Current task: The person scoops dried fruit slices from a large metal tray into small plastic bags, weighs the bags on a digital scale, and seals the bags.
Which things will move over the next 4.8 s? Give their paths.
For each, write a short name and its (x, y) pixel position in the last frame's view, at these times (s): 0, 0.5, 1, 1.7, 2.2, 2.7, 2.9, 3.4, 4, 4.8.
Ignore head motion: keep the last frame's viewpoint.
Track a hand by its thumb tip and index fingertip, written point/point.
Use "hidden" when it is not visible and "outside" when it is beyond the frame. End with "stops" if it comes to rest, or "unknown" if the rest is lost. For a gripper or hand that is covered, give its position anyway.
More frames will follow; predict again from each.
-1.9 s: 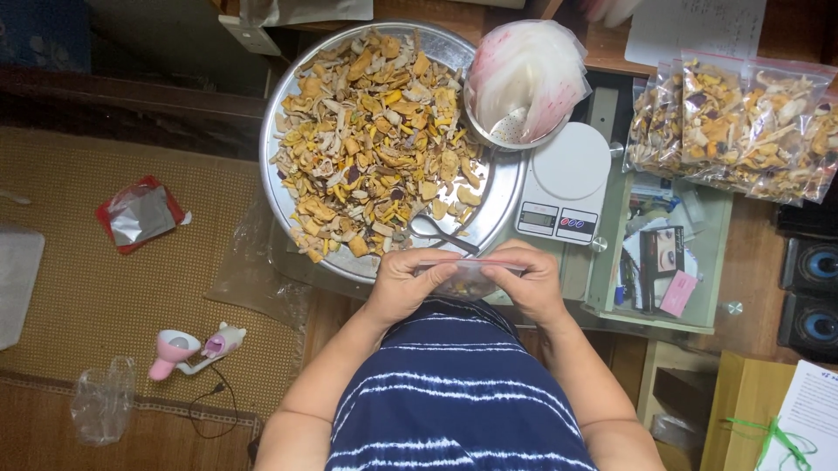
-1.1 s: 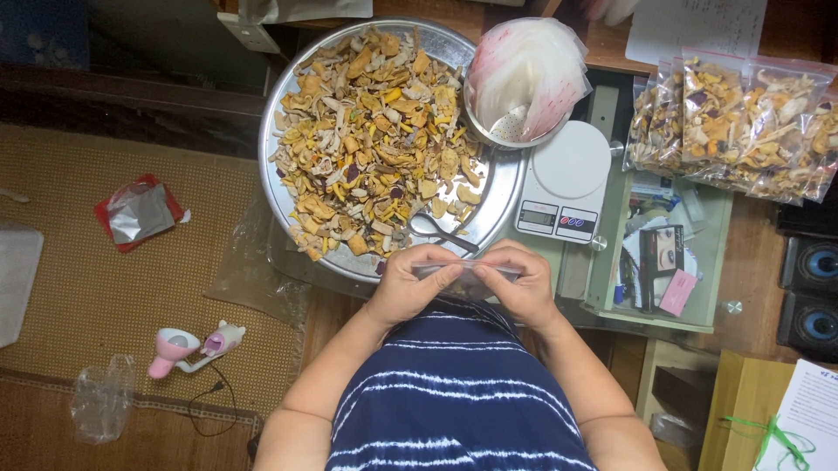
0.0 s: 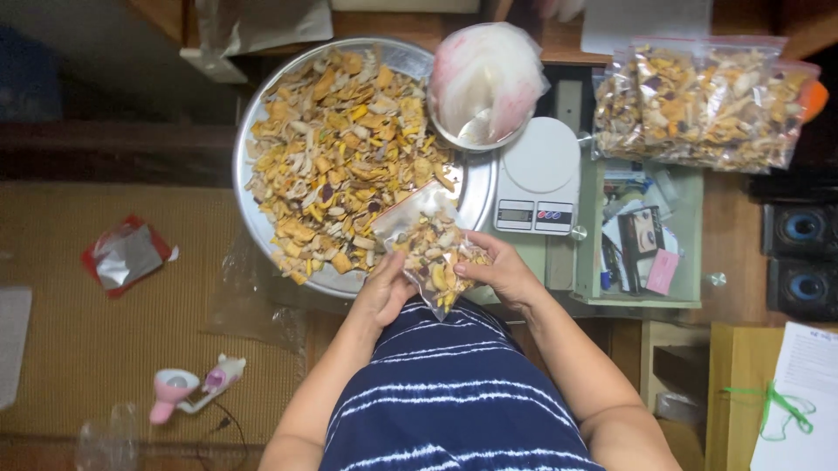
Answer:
clear zip bag full of dried fruit: (433, 249) (539, 205) (787, 99) (824, 73) (759, 86) (777, 71) (768, 90) stops
metal spoon: (420, 242) (420, 242) (420, 242) (420, 242) (420, 242) (420, 242) (420, 242) (422, 234) (398, 238) (398, 238)
left hand: (403, 253)/(413, 241) (383, 255)/(394, 251) (297, 276)/(307, 273) unknown
right hand: (453, 270)/(460, 232) (564, 213)/(556, 194) (795, 114)/(808, 101) (836, 90)/outside (760, 116)/(786, 110) (734, 106)/(749, 88) (652, 121)/(660, 101) (451, 245)/(445, 231) (463, 130)/(470, 135) (497, 103)/(507, 103)

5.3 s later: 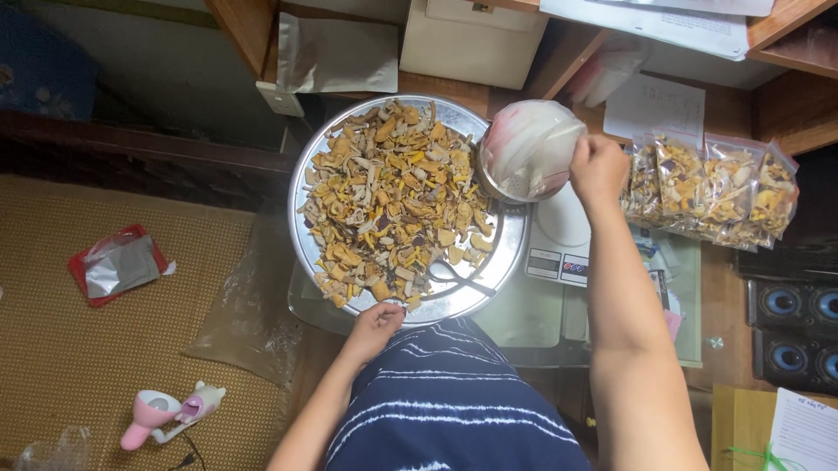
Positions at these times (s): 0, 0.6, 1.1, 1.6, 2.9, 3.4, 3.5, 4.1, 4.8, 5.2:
small clear zip bag: (550, 154) (435, 253) (430, 281) (421, 280) (423, 281) (424, 265) (420, 265) (377, 320) (401, 316) (404, 309)
metal spoon: (458, 279) (458, 279) (458, 279) (458, 279) (458, 279) (458, 279) (458, 279) (467, 280) (513, 239) (511, 223)
left hand: (403, 320)/(402, 313) (463, 307)/(464, 288) (438, 304)/(431, 307) (440, 315)/(429, 316) (405, 297)/(416, 271) (415, 299)/(429, 286) (418, 300)/(433, 289) (359, 306)/(368, 286) (392, 299)/(397, 279) (391, 298)/(396, 277)
right hand: (581, 145)/(579, 152) (462, 268)/(461, 279) (437, 295)/(437, 272) (437, 296)/(430, 282) (452, 284)/(448, 275) (449, 285)/(446, 272) (444, 290)/(443, 274) (492, 298)/(503, 287) (528, 249)/(523, 243) (524, 233)/(519, 227)

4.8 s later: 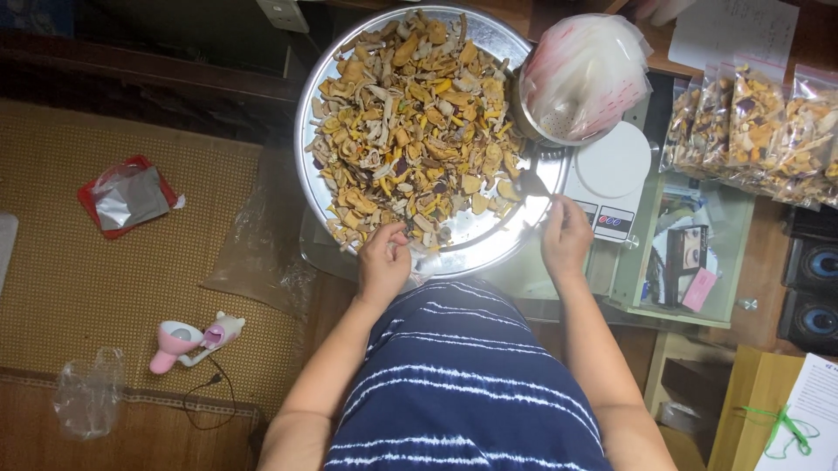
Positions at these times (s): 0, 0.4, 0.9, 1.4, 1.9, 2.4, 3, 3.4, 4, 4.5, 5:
small clear zip bag: (411, 267) (414, 260) (418, 256) (422, 255) (420, 256) (416, 259) (415, 257) (420, 254) (433, 258) (422, 251) (427, 254)
metal spoon: (540, 190) (539, 171) (503, 191) (497, 198) (448, 247) (537, 195) (483, 210) (488, 202) (468, 232) (497, 206) (519, 178)
left hand: (402, 249)/(409, 228) (401, 247)/(408, 226) (402, 245)/(409, 222) (410, 240)/(415, 218) (410, 235)/(410, 213) (401, 243)/(400, 219) (397, 242)/(396, 220) (402, 242)/(402, 219) (423, 238)/(423, 216) (413, 241)/(411, 218) (410, 242)/(409, 218)
right hand: (556, 203)/(551, 196) (552, 184)/(548, 176) (522, 193)/(514, 189) (534, 202)/(524, 196) (472, 263)/(461, 252) (554, 207)/(549, 199) (500, 206)/(492, 202) (519, 204)/(509, 200) (491, 229)/(479, 229) (537, 213)/(528, 204) (539, 194)/(538, 185)

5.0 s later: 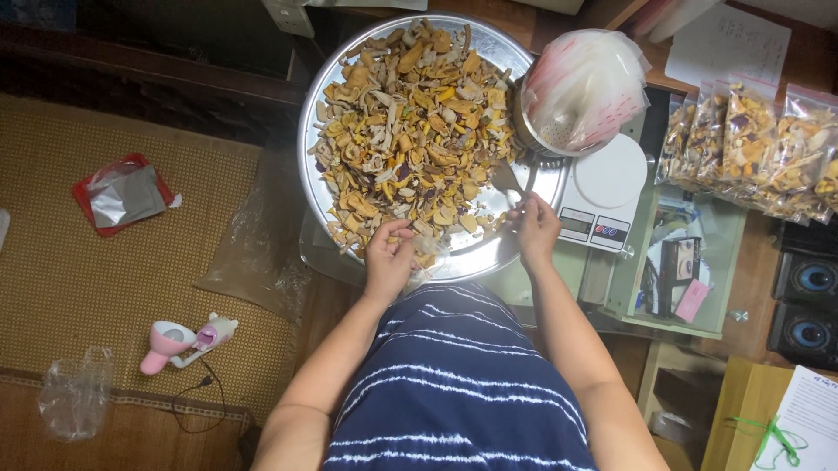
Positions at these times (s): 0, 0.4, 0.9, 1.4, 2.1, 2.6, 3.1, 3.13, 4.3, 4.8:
metal spoon: (513, 184) (478, 203) (491, 213) (448, 249) (513, 219) (470, 226) (487, 215) (487, 215) (529, 186) (481, 194)
right hand: (533, 199)/(532, 191) (507, 209)/(499, 205) (526, 218)/(516, 213) (475, 263)/(466, 253) (523, 229)/(523, 223) (494, 227)/(488, 224) (519, 218)/(511, 215) (522, 218)/(514, 214) (548, 203)/(547, 194) (500, 212)/(497, 202)

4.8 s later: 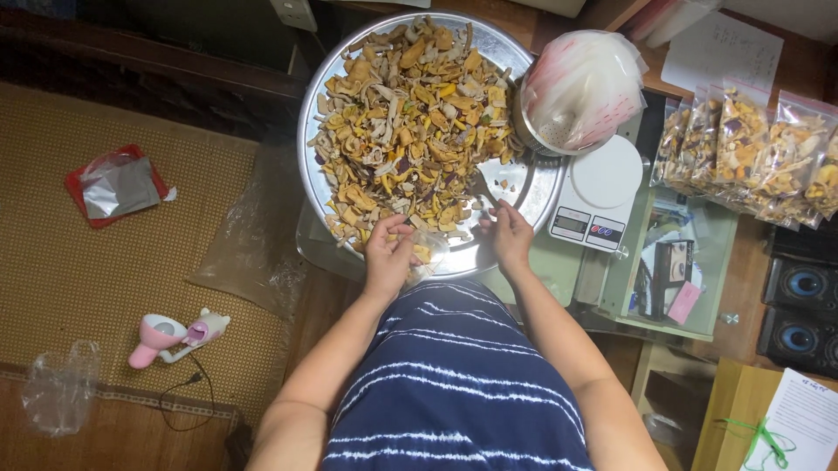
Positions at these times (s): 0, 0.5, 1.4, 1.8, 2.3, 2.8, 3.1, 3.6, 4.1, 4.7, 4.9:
small clear zip bag: (423, 251) (424, 252) (427, 258) (420, 254) (419, 250) (421, 251) (423, 252) (422, 258) (405, 239) (460, 257) (492, 276)
metal spoon: (486, 192) (472, 214) (448, 248) (540, 192) (474, 217) (476, 215) (491, 221) (451, 243) (492, 209) (469, 214) (469, 214)
left hand: (410, 240)/(404, 216) (409, 241)/(403, 217) (417, 238)/(412, 214) (407, 241)/(402, 216) (401, 239)/(396, 215) (405, 240)/(399, 216) (410, 239)/(404, 216) (410, 240)/(402, 213) (369, 218)/(373, 182) (442, 230)/(452, 197) (487, 260)/(502, 228)
right hand: (504, 210)/(502, 200) (497, 222)/(491, 216) (473, 264)/(464, 254) (557, 212)/(556, 200) (497, 229)/(491, 223) (504, 221)/(495, 218) (525, 218)/(516, 215) (488, 257)/(480, 249) (520, 223)/(516, 219) (485, 264)/(485, 225) (498, 271)/(490, 239)

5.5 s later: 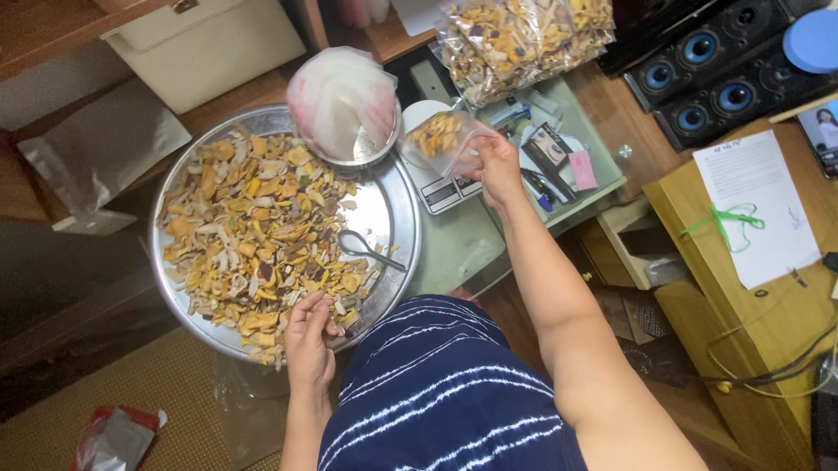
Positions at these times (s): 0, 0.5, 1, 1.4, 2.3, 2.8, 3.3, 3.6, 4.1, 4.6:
small clear zip bag: (443, 141) (444, 144) (445, 147) (445, 147) (368, 297) (350, 289) (356, 304) (348, 304) (350, 313) (347, 318)
left hand: (323, 307)/(321, 292) (319, 308)/(317, 295) (318, 308)/(317, 297) (319, 312)/(319, 302) (350, 305)/(326, 255) (332, 288)/(339, 283) (342, 305)/(337, 303) (330, 314)/(329, 307) (353, 319)/(345, 306) (351, 322)/(342, 307)
right hand: (475, 143)/(472, 125) (475, 172)/(476, 161) (481, 196)/(482, 188) (461, 190)/(459, 191) (402, 282)/(402, 287) (381, 288)/(374, 261) (384, 283)/(386, 287) (383, 285)/(384, 289) (376, 291)/(374, 294) (373, 291)/(371, 295)

